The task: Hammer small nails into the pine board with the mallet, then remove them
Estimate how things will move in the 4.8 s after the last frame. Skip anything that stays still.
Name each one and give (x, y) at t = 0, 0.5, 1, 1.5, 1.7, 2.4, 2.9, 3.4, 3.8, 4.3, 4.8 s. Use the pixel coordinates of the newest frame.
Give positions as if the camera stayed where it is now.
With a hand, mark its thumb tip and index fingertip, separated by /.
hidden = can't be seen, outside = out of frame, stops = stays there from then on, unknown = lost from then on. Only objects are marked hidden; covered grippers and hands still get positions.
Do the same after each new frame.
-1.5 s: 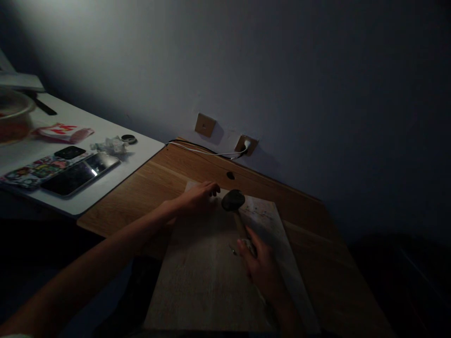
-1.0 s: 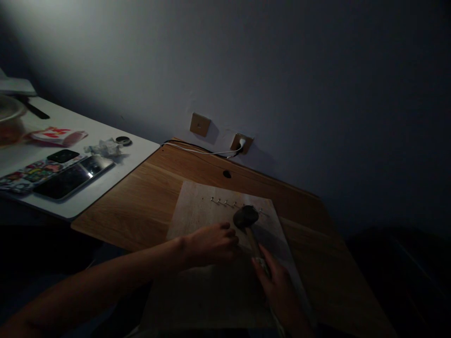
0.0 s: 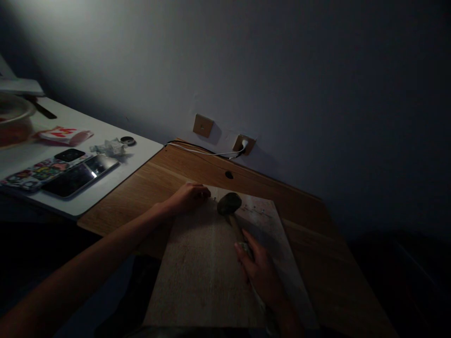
rubber mallet with pale handle: (241, 240) (228, 225) (237, 243) (270, 269) (261, 269) (244, 260) (286, 266) (338, 277) (332, 275) (255, 256) (242, 252)
pine board: (224, 261) (224, 261) (224, 261) (224, 261) (224, 261) (224, 261) (267, 252) (313, 260) (307, 257) (238, 245) (227, 244)
small nail: (208, 197) (206, 196) hidden hidden hidden (207, 198) (244, 202) (236, 199) (229, 197) (221, 194) (208, 190)
small nail: (215, 199) (215, 199) (215, 199) (215, 199) (215, 199) (215, 199) (251, 204) (243, 201) (236, 199) (228, 196) (224, 195)
small nail: (221, 201) (221, 201) (221, 201) (221, 201) (221, 201) (221, 201) (257, 207) (249, 204) (242, 202) (234, 199) (222, 196)
small nail: (229, 202) (229, 202) (229, 202) (229, 202) (229, 202) (229, 202) (263, 209) (256, 206) (250, 204) (242, 201) (229, 198)
small nail: (237, 205) (237, 205) (237, 205) (237, 205) (237, 205) (237, 205) (271, 212) (264, 209) (258, 207) (250, 204) (237, 201)
small nail: hidden hidden hidden (247, 207) (247, 207) (247, 207) (281, 215) (273, 212) (267, 210) (259, 208) (245, 204)
small nail: hidden hidden hidden (255, 209) (255, 209) (255, 209) (290, 218) (281, 215) (275, 213) (268, 210) (254, 207)
small nail: hidden hidden hidden (264, 211) (264, 211) (264, 211) (299, 221) (290, 218) (284, 216) (276, 214) (263, 209)
left hand: (203, 197)/(209, 197) (202, 198)/(210, 184) (203, 198)/(211, 189) (203, 198)/(211, 189) (204, 198)/(211, 190) (176, 243)/(183, 229) (220, 261)/(232, 240) (274, 277)/(280, 257) (277, 272)/(278, 256) (196, 236)/(203, 235) (207, 195)/(212, 192)
right hand: (235, 241)/(234, 230) (220, 225)/(218, 214) (231, 239)/(228, 231) (266, 266)/(266, 255) (251, 264)/(256, 245) (275, 276)/(275, 262) (311, 286)/(309, 276) (364, 300)/(363, 294) (364, 298)/(374, 295) (317, 314)/(296, 292) (272, 212)/(270, 217)

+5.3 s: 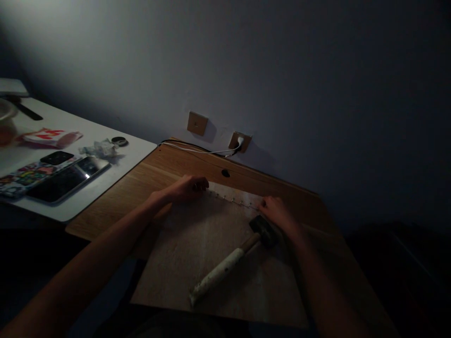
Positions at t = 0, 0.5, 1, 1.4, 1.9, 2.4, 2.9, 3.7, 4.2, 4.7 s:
small nail: (251, 206) (251, 206) (251, 202) (251, 201) (247, 195) (248, 192) hidden hidden hidden hidden
small nail: (261, 206) (267, 196) hidden hidden hidden hidden hidden hidden hidden hidden
left hand: (200, 194)/(206, 191) (206, 177)/(207, 178) (211, 195)/(212, 194) (212, 194)/(210, 193) (218, 183)/(215, 188) (217, 195)/(217, 196) (224, 181)/(219, 189) (221, 198)/(223, 199) (234, 187)/(234, 201) unknown
right hand: (258, 205)/(261, 209) (274, 187)/(271, 194) (250, 203)/(248, 205) (248, 201)/(251, 202) (245, 193)/(249, 198) (248, 188)/(250, 193) (233, 200)/(238, 201) (237, 195)/(241, 201) (234, 192)/(230, 197) (243, 193)/(238, 187)

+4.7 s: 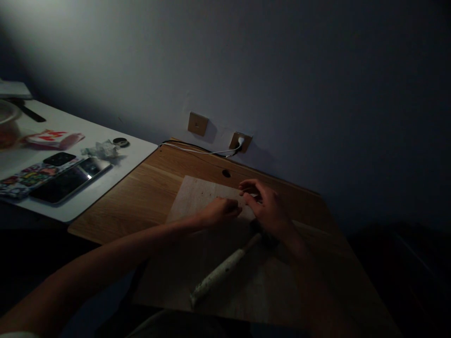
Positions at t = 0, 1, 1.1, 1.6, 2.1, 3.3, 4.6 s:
rubber mallet with pale handle: (240, 253) (230, 249) (220, 243) (164, 219) (191, 229) (268, 275) (290, 274)
pine board: (225, 245) (214, 240) (205, 235) (165, 216) (186, 225) (221, 261) (221, 261)
right hand: (243, 194)/(239, 187) (277, 264)/(274, 255) (267, 260)/(265, 250) (222, 250)/(221, 236) (248, 249)/(247, 241) (258, 273)/(251, 275) (282, 269)/(285, 257)

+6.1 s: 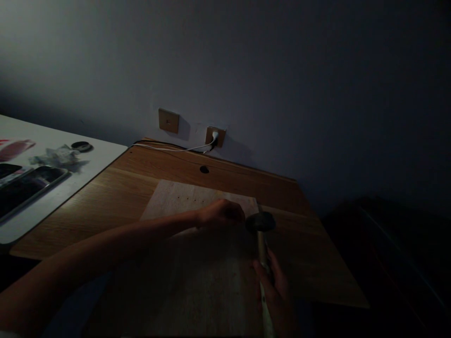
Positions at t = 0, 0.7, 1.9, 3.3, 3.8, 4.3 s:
rubber mallet with pale handle: (264, 261) (263, 260) (266, 254) (260, 248) (253, 243) (254, 245)
left hand: (240, 226)/(243, 222) (235, 209)/(244, 208) (239, 210)/(246, 205) (238, 208)/(245, 206) (241, 209)/(248, 202) unknown
right hand: (255, 257)/(261, 246) (256, 256)/(262, 245) (256, 247)/(258, 242) (254, 241)/(256, 231) (246, 238)/(245, 229) (249, 239)/(249, 229)

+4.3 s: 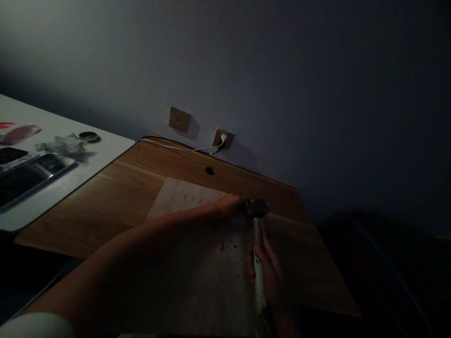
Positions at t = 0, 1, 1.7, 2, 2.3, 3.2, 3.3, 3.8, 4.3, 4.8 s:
rubber mallet with pale handle: (258, 249) (260, 251) (261, 252) (263, 244) (252, 243) (249, 243) (248, 244) (248, 244) (248, 244) (257, 245)
right hand: (254, 243)/(252, 233) (255, 242)/(253, 240) (257, 243)/(254, 238) (256, 235)/(253, 237) (247, 237)/(246, 229) (244, 237)/(242, 227) (243, 237)/(241, 228) (243, 237)/(241, 227) (243, 238)/(242, 228) (252, 236)/(254, 229)

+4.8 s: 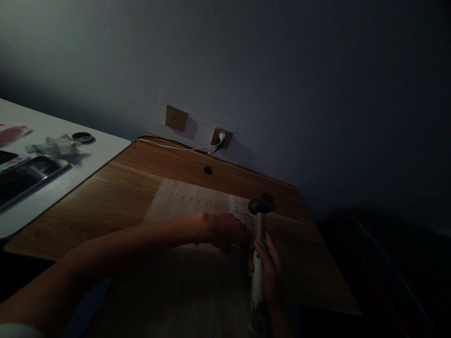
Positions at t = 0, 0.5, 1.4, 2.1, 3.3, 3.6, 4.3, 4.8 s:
rubber mallet with pale handle: (259, 246) (258, 246) (255, 245) (239, 242) (251, 243) stops
left hand: (230, 247)/(238, 248) (225, 207)/(230, 209) (221, 208)/(227, 207) (225, 208)/(232, 198) (221, 217)/(229, 213) (217, 254)/(222, 254) (216, 203)/(220, 203) (213, 204)/(218, 204)
right hand: (254, 238)/(255, 230) (254, 238)/(250, 241) (250, 239)/(246, 233) (233, 236)/(232, 224) (246, 236)/(245, 234) (247, 237)/(250, 225) (245, 236)/(245, 236) (243, 236)/(241, 234)

